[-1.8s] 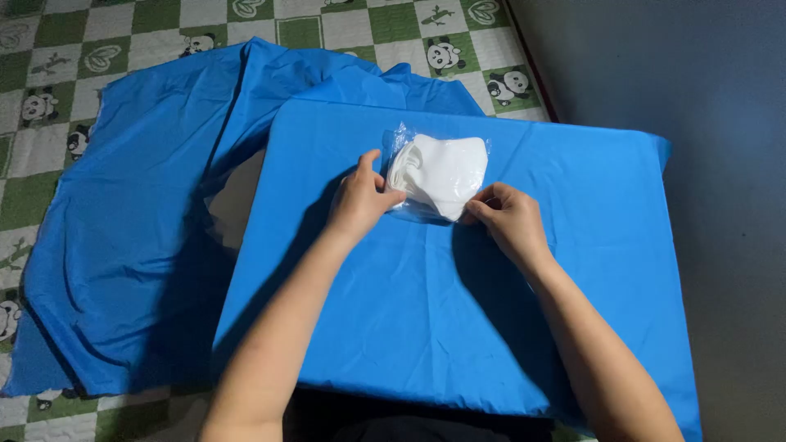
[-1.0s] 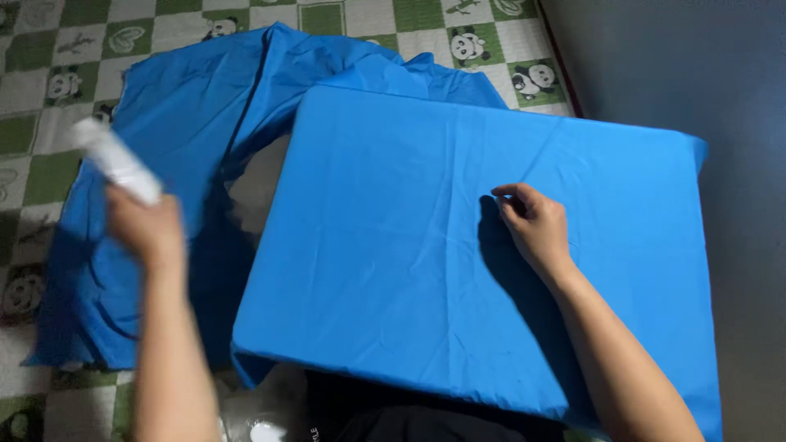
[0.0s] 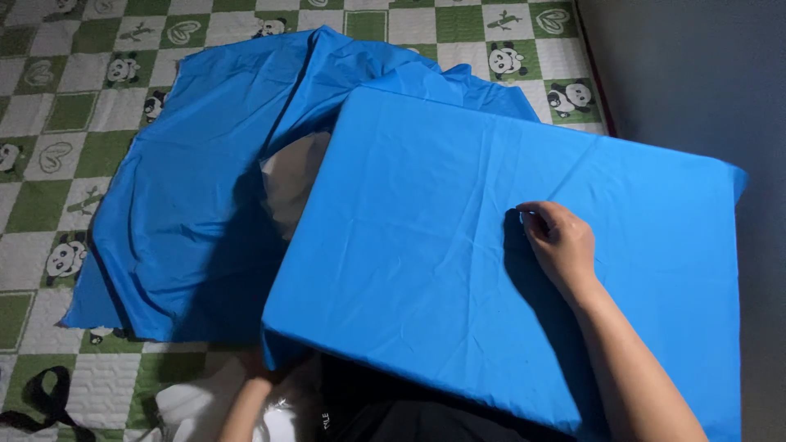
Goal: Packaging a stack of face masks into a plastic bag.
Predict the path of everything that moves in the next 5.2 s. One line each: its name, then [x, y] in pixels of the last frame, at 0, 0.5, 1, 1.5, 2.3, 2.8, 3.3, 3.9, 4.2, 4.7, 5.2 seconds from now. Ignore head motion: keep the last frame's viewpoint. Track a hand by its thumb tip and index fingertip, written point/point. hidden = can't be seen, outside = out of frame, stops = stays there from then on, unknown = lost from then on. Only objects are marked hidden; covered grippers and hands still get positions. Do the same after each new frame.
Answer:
clear plastic bag: hidden [175, 351] [437, 215] [520, 248] [592, 169] [377, 192] [381, 186] stops
stack of white face masks: hidden [177, 338] [449, 203] [566, 240] [543, 241] [703, 236] [702, 224] [725, 225] stops
left hand: [287, 331]/[256, 312] [153, 345]/[135, 331] [422, 207]/[415, 177] [463, 176]/[447, 155] [502, 106]/[514, 102] [383, 121]/[383, 105] [490, 209]/[499, 194] [479, 200]/[492, 195] [478, 201]/[492, 196] [477, 205]/[490, 197] [489, 211]/[494, 196]
right hand: [530, 219]/[520, 208] [531, 217]/[521, 207] [539, 233]/[520, 222] [537, 231]/[541, 207] [522, 253]/[525, 219] [651, 226]/[683, 197] [686, 219]/[709, 200] [690, 218]/[704, 213] [693, 217]/[708, 206] [687, 217]/[692, 223] [687, 208]/[700, 207]

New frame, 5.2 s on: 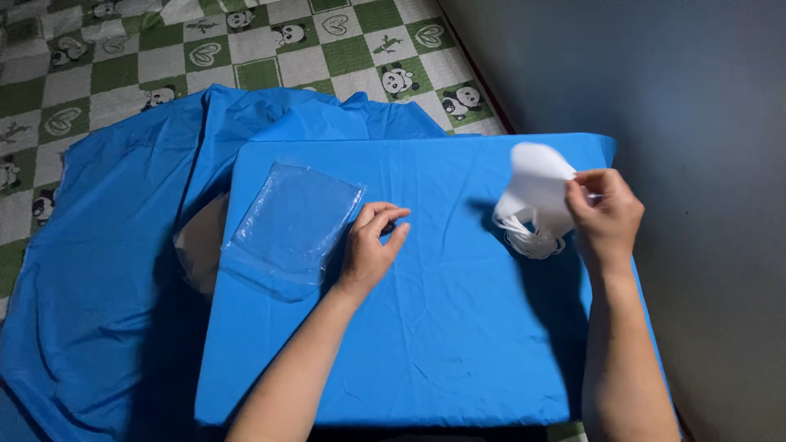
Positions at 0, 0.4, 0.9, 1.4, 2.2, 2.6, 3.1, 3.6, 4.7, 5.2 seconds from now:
white face mask: [540, 187] [440, 221] [442, 215] [438, 220] [438, 217] [438, 217] [438, 217] [438, 217] hidden hidden
white face mask: hidden hidden hidden hidden hidden [545, 192] [541, 190] [461, 217] [438, 221] [438, 221]
left hand: [407, 225]/[407, 211] [412, 238]/[404, 203] [388, 226]/[393, 207] [380, 230]/[392, 211] [389, 229]/[392, 204] [390, 228]/[392, 205] [389, 229]/[393, 207] [430, 262]/[410, 193] [388, 231]/[388, 217] [397, 228]/[386, 210]
right hand: [569, 184]/[577, 181] [470, 215]/[474, 209] [470, 221]/[465, 209] [464, 226]/[459, 213] [566, 196]/[584, 180] [570, 202]/[586, 195] [573, 198]/[581, 198] [500, 221]/[506, 214] [475, 225]/[461, 215] [562, 203]/[585, 190]

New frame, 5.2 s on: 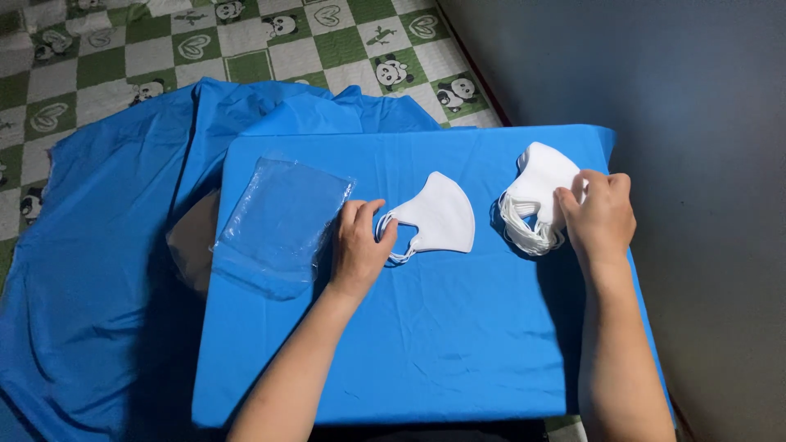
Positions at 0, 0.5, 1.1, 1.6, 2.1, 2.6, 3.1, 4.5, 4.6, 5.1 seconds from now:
white face mask: hidden [543, 181] [543, 180] [546, 178] [479, 206] [447, 213] [440, 214] [434, 218] stops
left hand: [395, 221]/[383, 203] [391, 222]/[384, 204] [391, 222]/[385, 205] [391, 224]/[385, 206] [433, 250]/[409, 188] [384, 218]/[383, 190] [385, 224]/[388, 202] stops
right hand: [560, 195]/[583, 181] [564, 193]/[574, 191] [569, 191]/[583, 182] [573, 186]/[583, 183] [512, 223]/[509, 185] [483, 226]/[466, 199] [470, 218]/[464, 199] [560, 195]/[580, 190] [565, 193]/[588, 184] [569, 191]/[577, 192]

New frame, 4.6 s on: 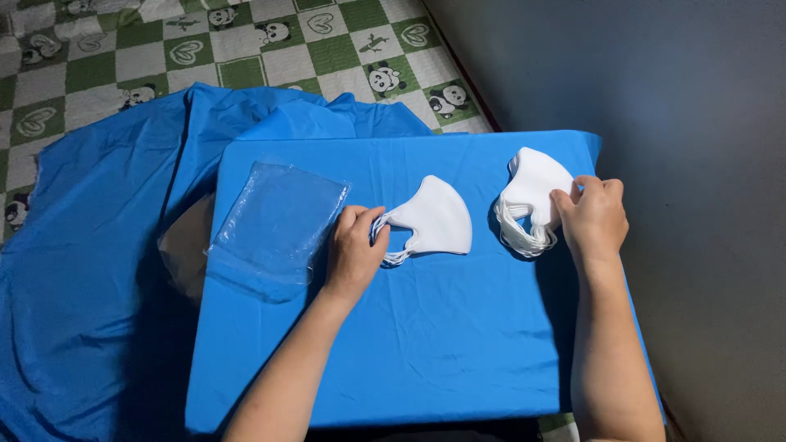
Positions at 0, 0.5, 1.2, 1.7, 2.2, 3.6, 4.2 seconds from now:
white face mask: hidden [537, 185] [533, 181] [451, 208] [438, 211] [438, 217] [438, 217]
left hand: [386, 227]/[382, 210] [386, 227]/[382, 210] [390, 224]/[386, 206] [412, 237]/[400, 195] [385, 222]/[383, 195] [393, 230]/[387, 206] [391, 228]/[387, 206]
right hand: [558, 196]/[580, 186] [561, 193]/[569, 194] [551, 185]/[553, 179] [475, 213]/[474, 196] [469, 213]/[459, 198] [554, 197]/[569, 197] [554, 196]/[563, 199]

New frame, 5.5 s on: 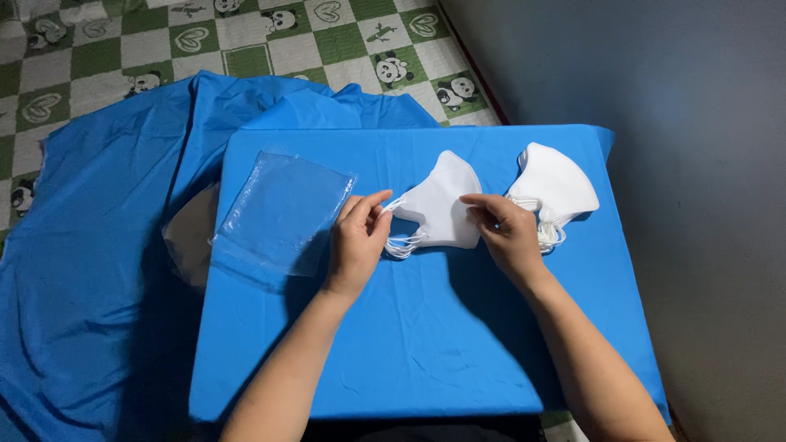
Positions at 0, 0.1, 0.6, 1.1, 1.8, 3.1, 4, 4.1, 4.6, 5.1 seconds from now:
white face mask: hidden hidden hidden hidden [546, 182] [450, 215] [441, 210] stops
left hand: [387, 214]/[388, 191] [389, 218]/[391, 196] [390, 229]/[391, 204] [397, 223]/[389, 200] [395, 224]/[389, 203] [434, 252]/[429, 224] [388, 221]/[391, 198] [388, 222]/[390, 199] [393, 230]/[389, 206] [402, 227]/[390, 202]
right hand: [472, 210]/[465, 198] [469, 211]/[464, 197] [469, 218]/[462, 200] [569, 181]/[579, 165] [578, 192]/[588, 185] [476, 213]/[486, 208] [468, 216]/[461, 201] [469, 216]/[461, 201] [468, 217]/[460, 201] [533, 190]/[537, 170]

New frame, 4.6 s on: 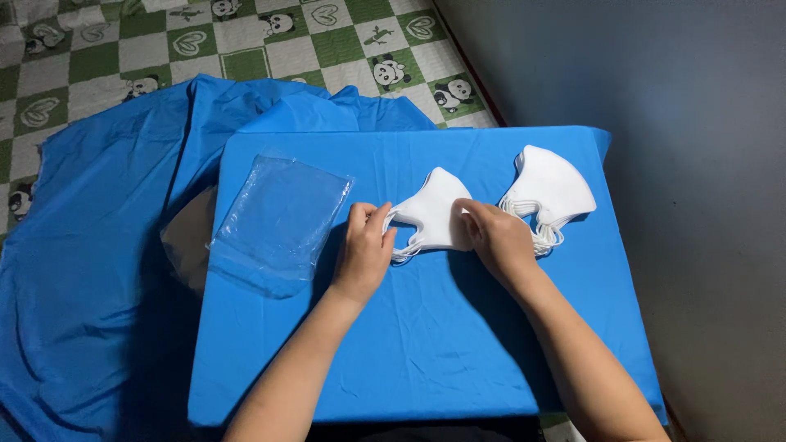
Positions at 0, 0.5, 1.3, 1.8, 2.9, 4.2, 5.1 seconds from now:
white face mask: hidden hidden [542, 184] [542, 181] [543, 182] [476, 194] [439, 210]
left hand: [393, 230]/[388, 207] [402, 228]/[389, 202] [397, 227]/[388, 201] [397, 228]/[388, 202] [395, 231]/[389, 203] [430, 248]/[408, 184] [388, 231]/[389, 204]
right hand: [467, 217]/[459, 201] [532, 190]/[536, 171] [561, 195]/[576, 192] [563, 193]/[583, 178] [563, 193]/[589, 175] [517, 199]/[517, 189] [475, 220]/[462, 203]

